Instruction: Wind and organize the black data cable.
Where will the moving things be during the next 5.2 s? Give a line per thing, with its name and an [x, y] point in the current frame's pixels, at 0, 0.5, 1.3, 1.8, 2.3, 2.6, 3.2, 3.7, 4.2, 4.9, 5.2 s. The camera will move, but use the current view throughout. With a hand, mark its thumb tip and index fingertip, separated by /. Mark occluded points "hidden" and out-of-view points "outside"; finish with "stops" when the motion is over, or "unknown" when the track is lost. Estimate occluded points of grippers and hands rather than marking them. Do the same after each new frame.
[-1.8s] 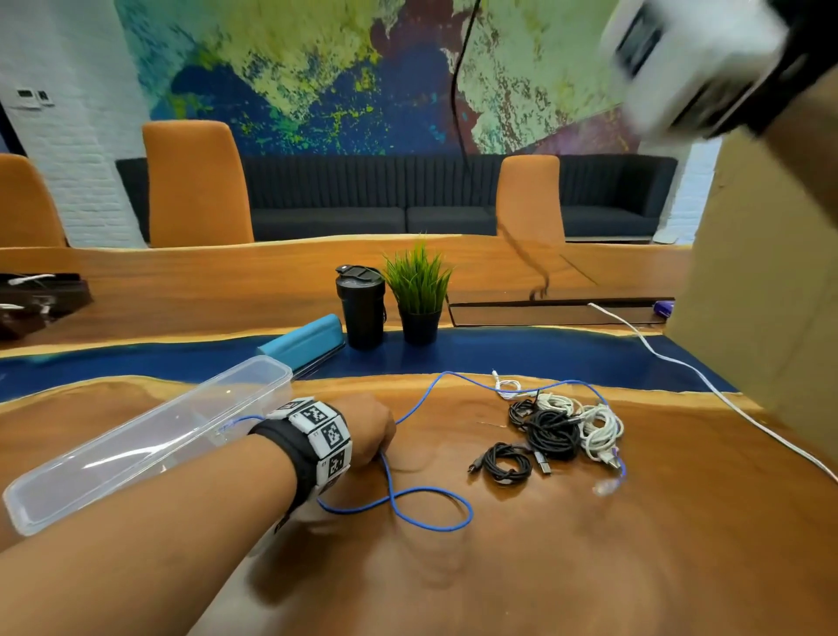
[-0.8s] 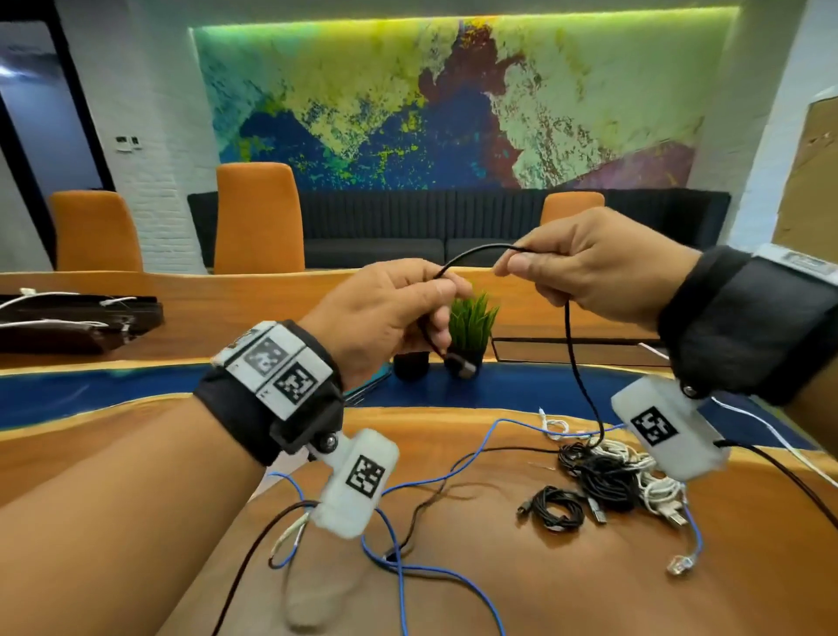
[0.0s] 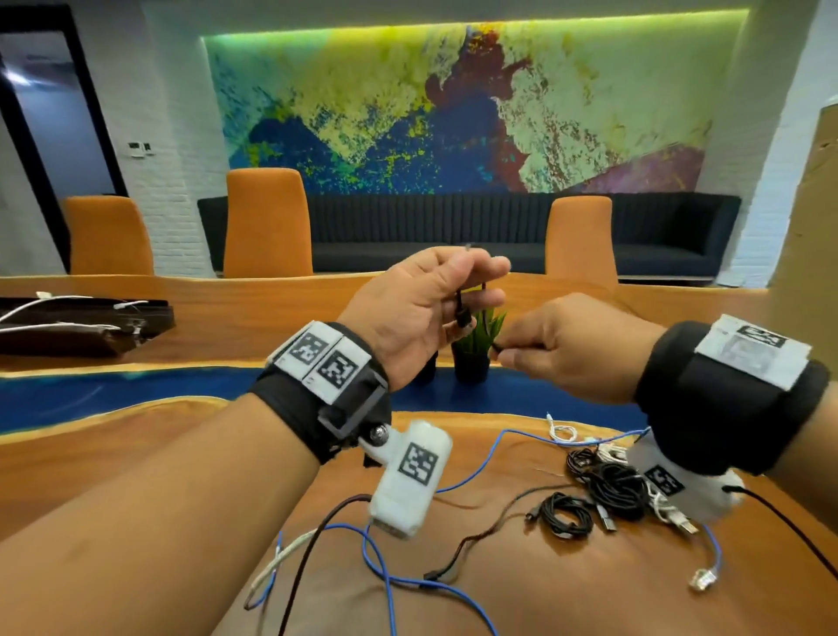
black USB cable: [466, 312] [508, 311] [505, 317] [494, 329] [496, 311] [492, 329] [501, 342] [467, 342] [503, 360] [507, 339] [500, 336]
left hand: [471, 260]/[488, 264] [508, 306]/[522, 320] [516, 295]/[538, 318] [495, 307]/[516, 335] [489, 314]/[492, 338] [488, 295]/[503, 313] [483, 324]/[485, 331] [453, 324]/[458, 327] [480, 343]/[482, 339] [481, 326]/[489, 323] [474, 326]/[483, 322]
right hand: [498, 355]/[507, 373] [532, 262]/[531, 266] [543, 275]/[528, 281] [530, 259]/[523, 268] [500, 330]/[520, 347] [515, 295]/[496, 296] [503, 309]/[496, 325] [541, 338]/[529, 345] [528, 324]/[515, 324] [500, 357]/[497, 355] [475, 359]/[474, 354]

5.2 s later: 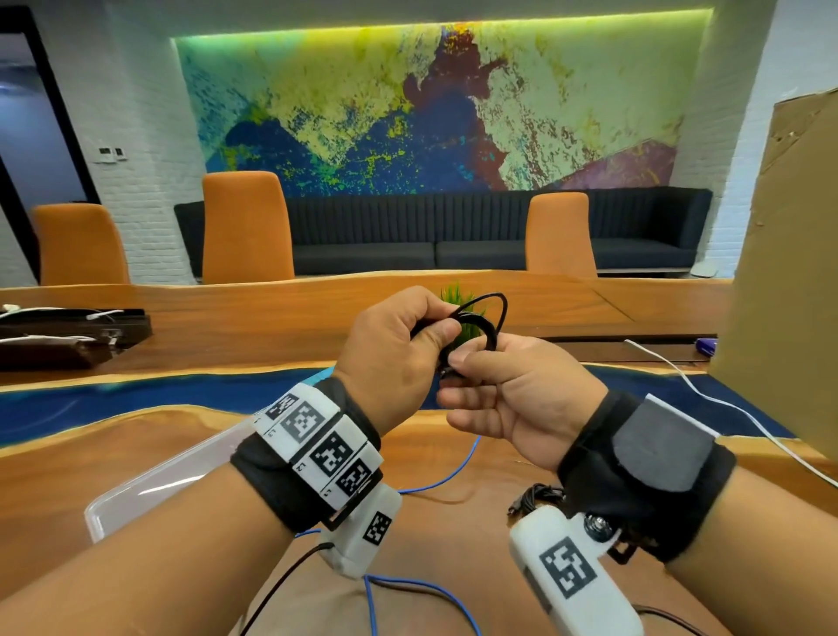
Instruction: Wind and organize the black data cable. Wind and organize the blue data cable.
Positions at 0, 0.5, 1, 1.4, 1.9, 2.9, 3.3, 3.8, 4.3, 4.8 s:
black USB cable: [471, 332] [432, 339] [458, 340] [459, 339] [446, 322] [469, 367] [475, 349] [481, 344] [558, 399] [587, 505]
left hand: [446, 323]/[455, 319] [415, 326]/[420, 326] [433, 332]/[444, 336] [445, 325]/[456, 328] [422, 306]/[435, 313] [450, 340]/[457, 336] [472, 334]/[462, 334] [465, 329]/[471, 329] [502, 389]/[502, 376] [337, 491]/[354, 488]
right hand: [447, 355]/[447, 351] [532, 320]/[524, 329] [476, 366]/[480, 369] [466, 345]/[454, 343] [453, 406]/[451, 389] [476, 371]/[479, 357] [486, 345]/[483, 334] [491, 347]/[478, 343] [571, 398]/[565, 390] [593, 429]/[598, 433]

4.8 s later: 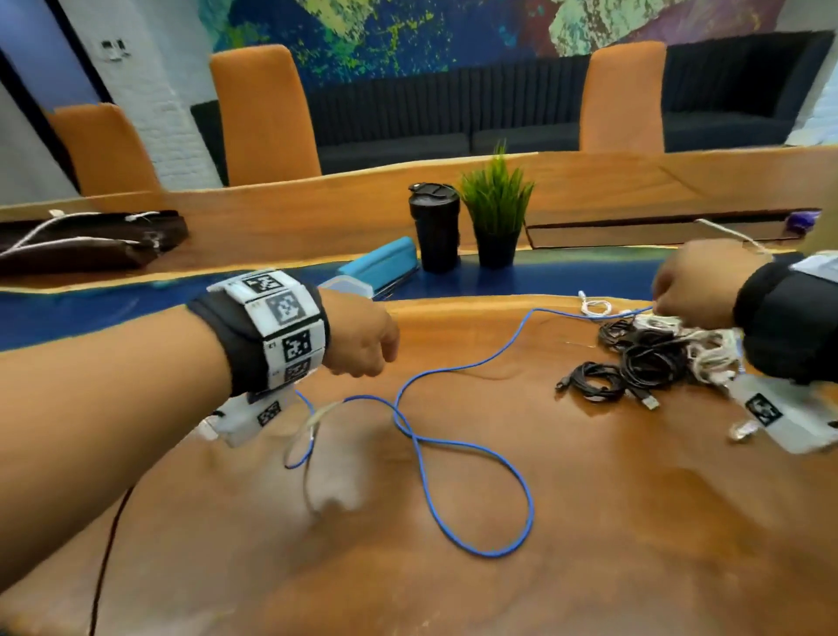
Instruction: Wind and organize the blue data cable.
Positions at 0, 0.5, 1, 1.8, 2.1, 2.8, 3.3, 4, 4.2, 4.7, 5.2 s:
blue network cable: [412, 426] [390, 468] [461, 378] [531, 288] [580, 226] [498, 83] [486, 208] [456, 76] [461, 125] [494, 204] [474, 66]
left hand: [378, 363]/[395, 362] [331, 454]/[346, 441] [460, 256]/[450, 271] [506, 86]/[528, 114] [468, 99]/[493, 114] [426, 34]/[448, 38] [483, 157]/[465, 173] [445, 19]/[443, 11] outside/[480, 43] [440, 87]/[442, 138] [495, 63]/[462, 112]
right hand: [656, 303]/[660, 309] [479, 566]/[459, 521] [437, 287]/[440, 293] [522, 114]/[518, 96] [571, 14]/[555, 36] [538, 112]/[522, 128] [516, 227]/[534, 221] [514, 137]/[502, 148] [501, 170]/[474, 182] outside/[509, 7] [477, 164]/[488, 165]

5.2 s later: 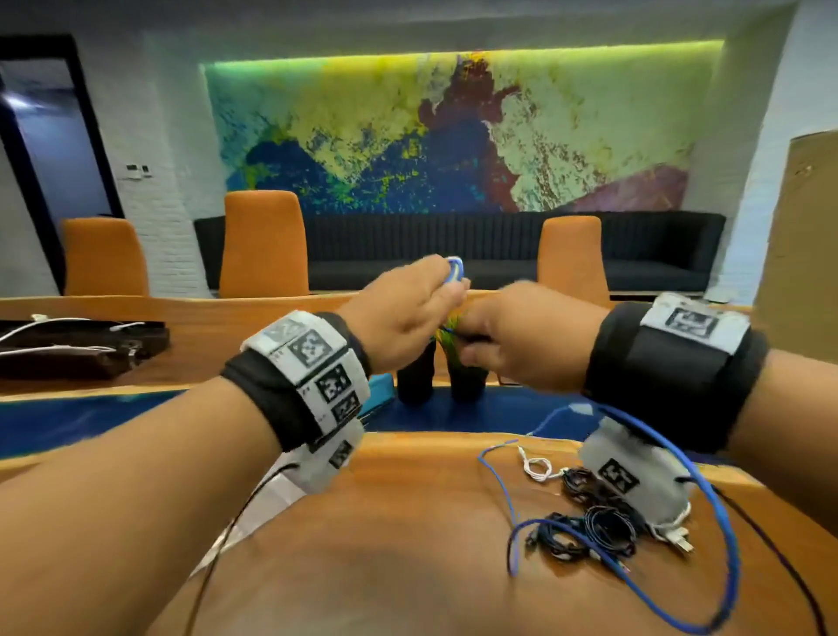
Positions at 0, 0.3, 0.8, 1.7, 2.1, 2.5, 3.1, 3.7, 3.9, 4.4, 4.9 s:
blue network cable: [454, 273] [457, 285] [423, 256] [430, 270] [442, 317] [429, 312] [416, 300] [431, 330] [425, 315] [428, 311] [442, 343]
left hand: [470, 283]/[445, 306] [448, 291]/[437, 323] [405, 217]/[415, 238] [432, 232]/[439, 256] [445, 323]/[432, 355] [433, 272]/[442, 306] [412, 257]/[430, 284] [429, 315]/[426, 347] [415, 273]/[420, 301] [441, 308]/[421, 330] [435, 296]/[439, 327]
right hand: [456, 350]/[464, 348] [481, 269]/[489, 282] [437, 363]/[441, 367] [444, 357]/[446, 365] [470, 286]/[471, 298] [433, 390]/[433, 399] [424, 378]/[431, 383] [466, 305]/[480, 321] [457, 323]/[457, 341] [450, 354]/[448, 379] [466, 319]/[453, 311]

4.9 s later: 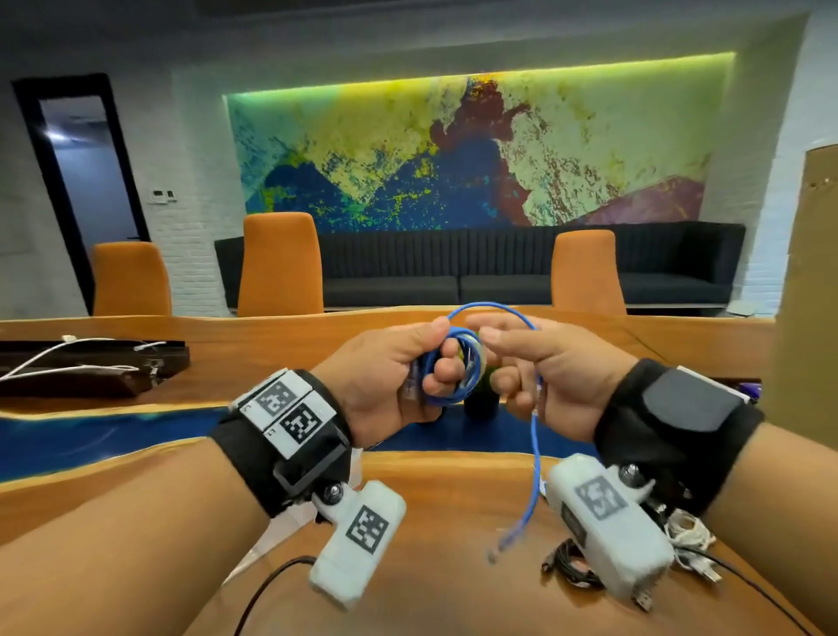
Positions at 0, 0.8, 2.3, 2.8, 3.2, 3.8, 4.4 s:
blue network cable: [452, 365] [469, 359] [470, 387] [489, 384] [494, 364] [463, 332] [468, 326]
left hand: [444, 318]/[448, 349] [454, 314]/[454, 330] [453, 379]/[444, 365] [474, 371]/[461, 349] [471, 354]/[465, 342] [443, 328]/[431, 316] [441, 318]/[439, 308]
right hand: [475, 340]/[463, 332] [472, 336]/[459, 342] [519, 323]/[521, 336] [497, 342]/[461, 354] [478, 401]/[480, 385] [578, 370]/[579, 380] [549, 338]/[541, 337]

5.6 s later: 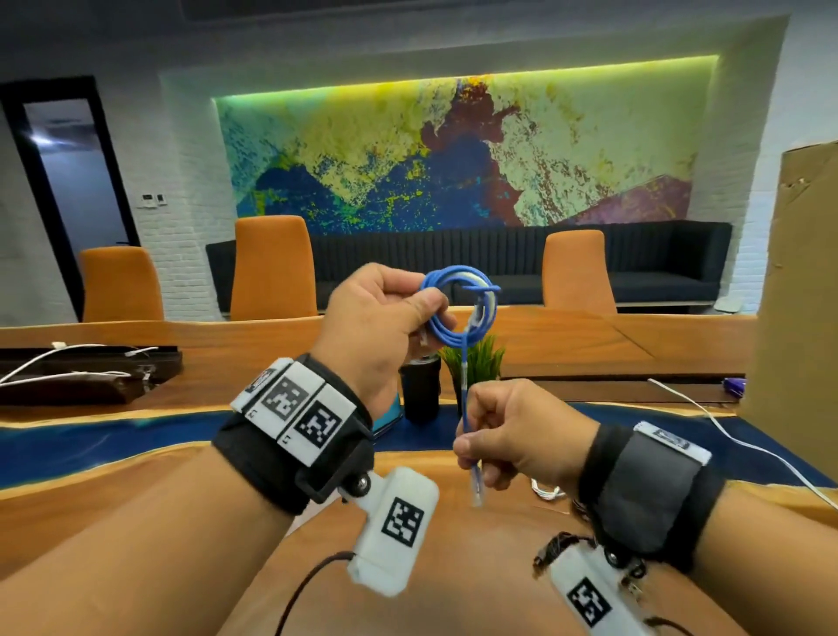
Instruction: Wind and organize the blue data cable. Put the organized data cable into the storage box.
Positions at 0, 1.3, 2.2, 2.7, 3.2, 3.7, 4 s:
blue network cable: [461, 306] [477, 362] [486, 395] [488, 370] [490, 361] [506, 395] [508, 417]
left hand: [432, 293]/[429, 285] [472, 350]/[479, 334] [497, 377]/[495, 339] [493, 349]/[489, 348] [484, 337]/[495, 344] [506, 375]/[503, 375] [507, 396]/[501, 390]
right hand: [455, 445]/[468, 437] [485, 379]/[477, 365] [494, 348]/[482, 359] [490, 363]/[475, 381] [496, 364]/[495, 324] [513, 363]/[506, 356] [513, 388]/[506, 382]

